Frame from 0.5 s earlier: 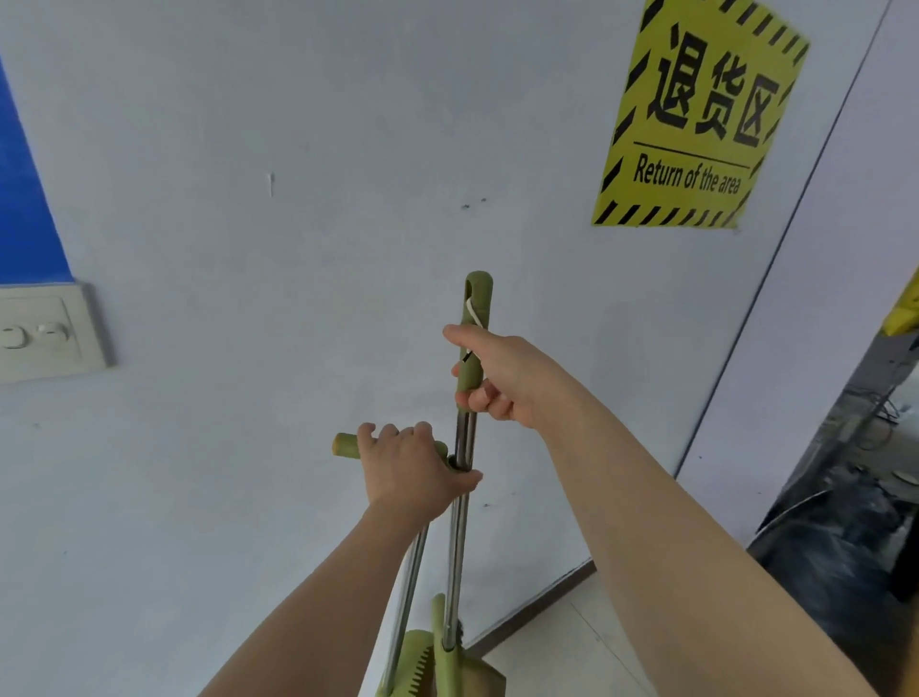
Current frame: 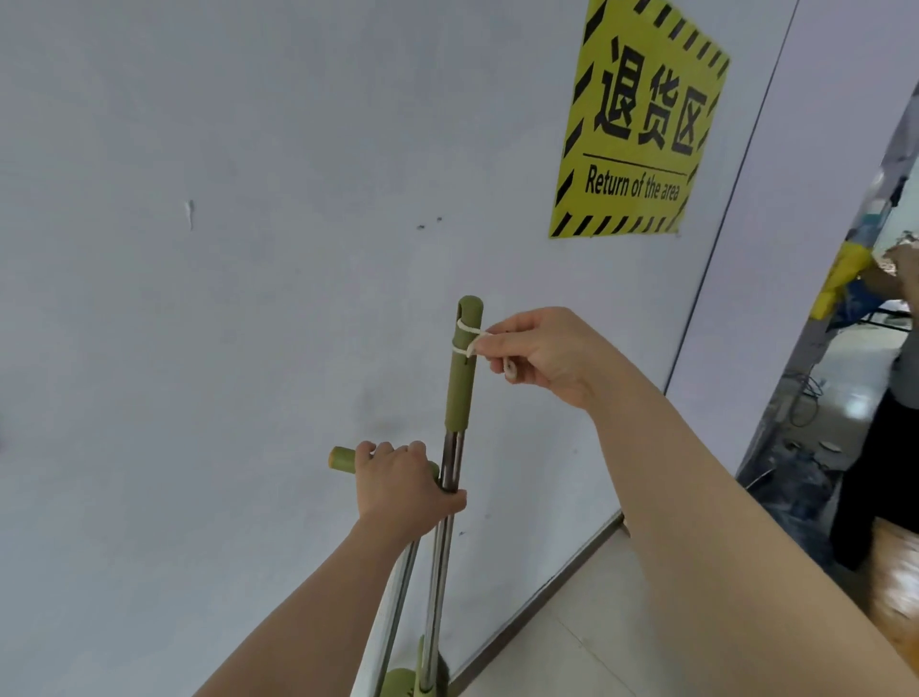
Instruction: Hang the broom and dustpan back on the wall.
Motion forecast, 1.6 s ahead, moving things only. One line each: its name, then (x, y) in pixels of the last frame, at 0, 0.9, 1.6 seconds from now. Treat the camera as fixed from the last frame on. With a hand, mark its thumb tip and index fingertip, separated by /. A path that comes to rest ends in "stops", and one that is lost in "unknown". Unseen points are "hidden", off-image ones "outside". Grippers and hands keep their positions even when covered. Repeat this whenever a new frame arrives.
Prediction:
green broom and dustpan set: (442, 532) (455, 426) (439, 422)
left hand: (463, 487)/(422, 479) (464, 447)/(428, 445) (441, 443)/(409, 443)
right hand: (476, 350)/(480, 351) (449, 238)/(438, 238) (432, 227)/(422, 235)

